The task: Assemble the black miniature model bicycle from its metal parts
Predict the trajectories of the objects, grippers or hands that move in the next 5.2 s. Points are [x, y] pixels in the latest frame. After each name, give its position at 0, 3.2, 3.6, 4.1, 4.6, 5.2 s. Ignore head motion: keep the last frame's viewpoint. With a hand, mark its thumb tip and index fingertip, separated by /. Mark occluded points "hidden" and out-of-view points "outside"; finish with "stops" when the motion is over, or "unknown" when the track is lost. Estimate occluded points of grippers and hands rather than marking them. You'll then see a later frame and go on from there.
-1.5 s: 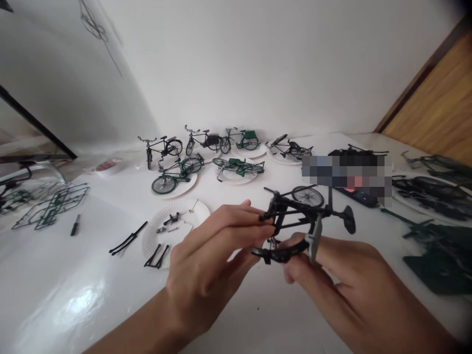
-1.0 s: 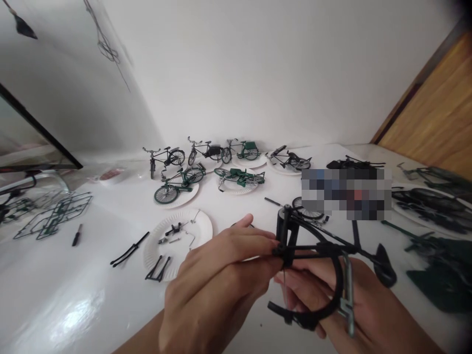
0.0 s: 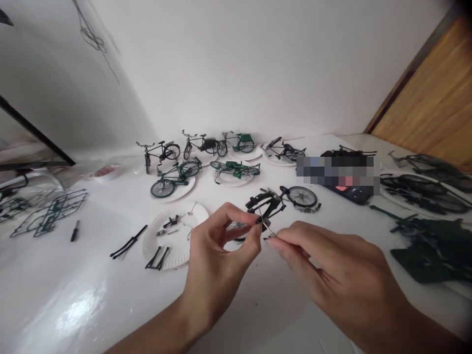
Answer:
black miniature bicycle frame: [265, 206] [300, 229] [289, 221] [287, 220] [270, 205] [272, 207]
left hand: [259, 225]/[259, 223] [270, 273]/[292, 280] [256, 277]/[274, 269] [257, 262]/[270, 261] [255, 231]/[255, 231] [259, 230]/[256, 230]
right hand: [278, 241]/[278, 252] [276, 263]/[285, 283] [275, 262]/[280, 279] [280, 253]/[274, 292] [283, 244]/[293, 237] [276, 237]/[277, 243]

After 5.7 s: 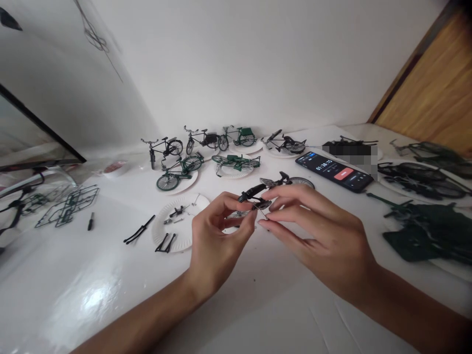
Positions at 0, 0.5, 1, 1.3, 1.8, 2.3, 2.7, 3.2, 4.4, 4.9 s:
black miniature bicycle frame: [262, 191] [262, 193] [262, 196] [262, 200] [265, 196] [268, 198] [264, 201] [265, 206] [258, 199] [256, 200]
miniature spoked wheel: [233, 222] [233, 222] [233, 222] [233, 222] [233, 222] [233, 222] [238, 216] [241, 213] [235, 210] [240, 213]
left hand: [255, 212]/[251, 211] [256, 213]/[254, 213] [259, 214]/[255, 214] [262, 218]/[257, 215] [257, 209]/[249, 209] [229, 193]/[232, 189] [244, 224]/[243, 197] [252, 214]/[252, 205] [246, 204]/[249, 209] [249, 200]/[252, 213]
right hand: [270, 221]/[270, 227] [269, 222]/[268, 224] [269, 221]/[268, 224] [268, 220]/[269, 224] [271, 219]/[267, 220] [274, 217]/[270, 216] [271, 220]/[267, 219] [267, 220]/[263, 216] [266, 213]/[268, 214] [263, 216]/[264, 217]

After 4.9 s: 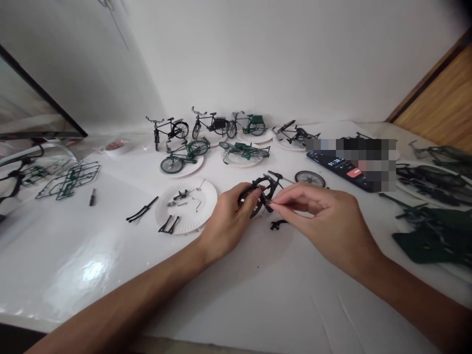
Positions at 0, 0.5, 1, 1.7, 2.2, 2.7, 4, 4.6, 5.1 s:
black miniature bicycle frame: [269, 189] [266, 192] [264, 193] [267, 194] [269, 194] [280, 192] [297, 203] [289, 193] [283, 203]
miniature spoked wheel: [251, 201] [255, 199] [254, 201] [260, 200] [261, 200] [267, 202] [296, 204] [287, 203] [285, 214]
left hand: [261, 188]/[262, 202] [259, 186]/[259, 204] [259, 187]/[255, 206] [255, 197]/[264, 210] [260, 200]/[279, 202] [271, 206]/[279, 207] [269, 226]/[282, 218] [272, 206]/[285, 194] [280, 215]/[284, 210]
right hand: [275, 205]/[276, 206] [271, 210]/[273, 212] [272, 211]/[271, 213] [278, 214]/[278, 217] [278, 215]/[279, 221] [280, 204]/[305, 192] [288, 223]/[331, 191] [304, 204]/[299, 213] [297, 204]/[304, 223]

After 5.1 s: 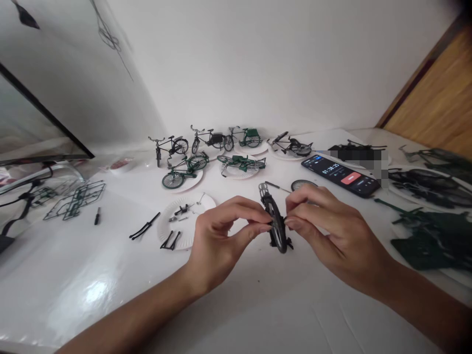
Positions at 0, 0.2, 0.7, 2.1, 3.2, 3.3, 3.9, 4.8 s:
black miniature bicycle frame: [274, 216] [277, 224] [268, 213] [284, 212] [278, 207] [276, 209] [279, 208] [286, 203]
miniature spoked wheel: [277, 227] [280, 235] [268, 224] [262, 227] [260, 217] [258, 217] [264, 215] [266, 209]
left hand: [271, 229]/[274, 224] [271, 232]/[266, 213] [261, 210]/[251, 207] [261, 225]/[251, 215] [264, 222]/[264, 216] [262, 220]/[262, 217] [259, 220]/[264, 218] [258, 201]/[254, 209]
right hand: [287, 217]/[296, 235] [288, 225]/[303, 251] [277, 216]/[284, 232] [275, 225]/[266, 217] [268, 219]/[259, 214] [266, 220]/[256, 213] [267, 221]/[255, 207] [272, 214]/[262, 197]

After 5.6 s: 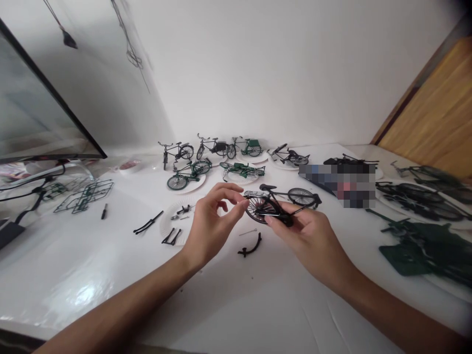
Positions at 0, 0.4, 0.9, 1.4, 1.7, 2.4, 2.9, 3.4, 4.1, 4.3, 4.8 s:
black miniature bicycle frame: [274, 206] [274, 207] [274, 207] [273, 208] [272, 210] [275, 209] [274, 210] [277, 206] [277, 203] [284, 201] [291, 206]
miniature spoked wheel: [259, 208] [258, 210] [258, 210] [258, 210] [257, 213] [257, 217] [255, 219] [259, 210] [263, 208] [267, 207] [268, 209]
left hand: [248, 200]/[246, 206] [248, 199]/[247, 206] [244, 197]/[246, 205] [246, 198]/[246, 206] [246, 200]/[243, 209] [242, 206]/[249, 198] [240, 204]/[249, 200] [262, 223]/[269, 215] [248, 217]/[263, 220] [249, 218]/[263, 218] [251, 209]/[244, 213]
right hand: [266, 214]/[258, 200] [266, 216]/[257, 202] [266, 216]/[258, 201] [266, 219]/[257, 202] [264, 221]/[254, 205] [264, 217]/[257, 212] [263, 219]/[256, 217] [263, 215]/[257, 209] [271, 208]/[264, 208] [275, 206]/[269, 207] [270, 211]/[266, 206]

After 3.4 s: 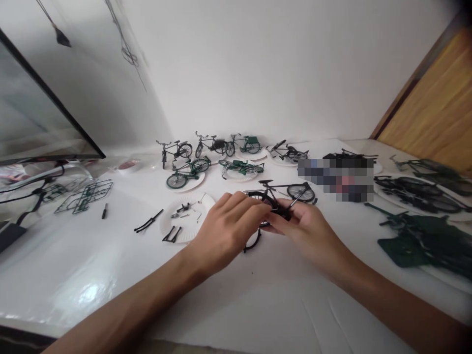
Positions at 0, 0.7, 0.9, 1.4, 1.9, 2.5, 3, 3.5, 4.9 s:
black miniature bicycle frame: [275, 202] [275, 198] [283, 197] [290, 201] [292, 212] [299, 208] [293, 214] stops
miniature spoked wheel: [258, 206] [262, 204] [266, 202] [267, 205] [266, 205] [272, 204] [268, 206] stops
left hand: [260, 218]/[267, 210] [247, 214]/[261, 216] [248, 214]/[262, 214] [250, 205]/[243, 210] [269, 222]/[263, 215] [258, 213]/[253, 204] [254, 205]/[240, 192] [254, 206]/[240, 192] [254, 209]/[240, 195]
right hand: [261, 211]/[256, 205] [270, 204]/[262, 204] [274, 202]/[268, 203] [269, 207]/[265, 202] [270, 214]/[267, 204] [277, 211]/[276, 210] [272, 217]/[273, 205] [273, 219]/[272, 210] [271, 220]/[271, 210]

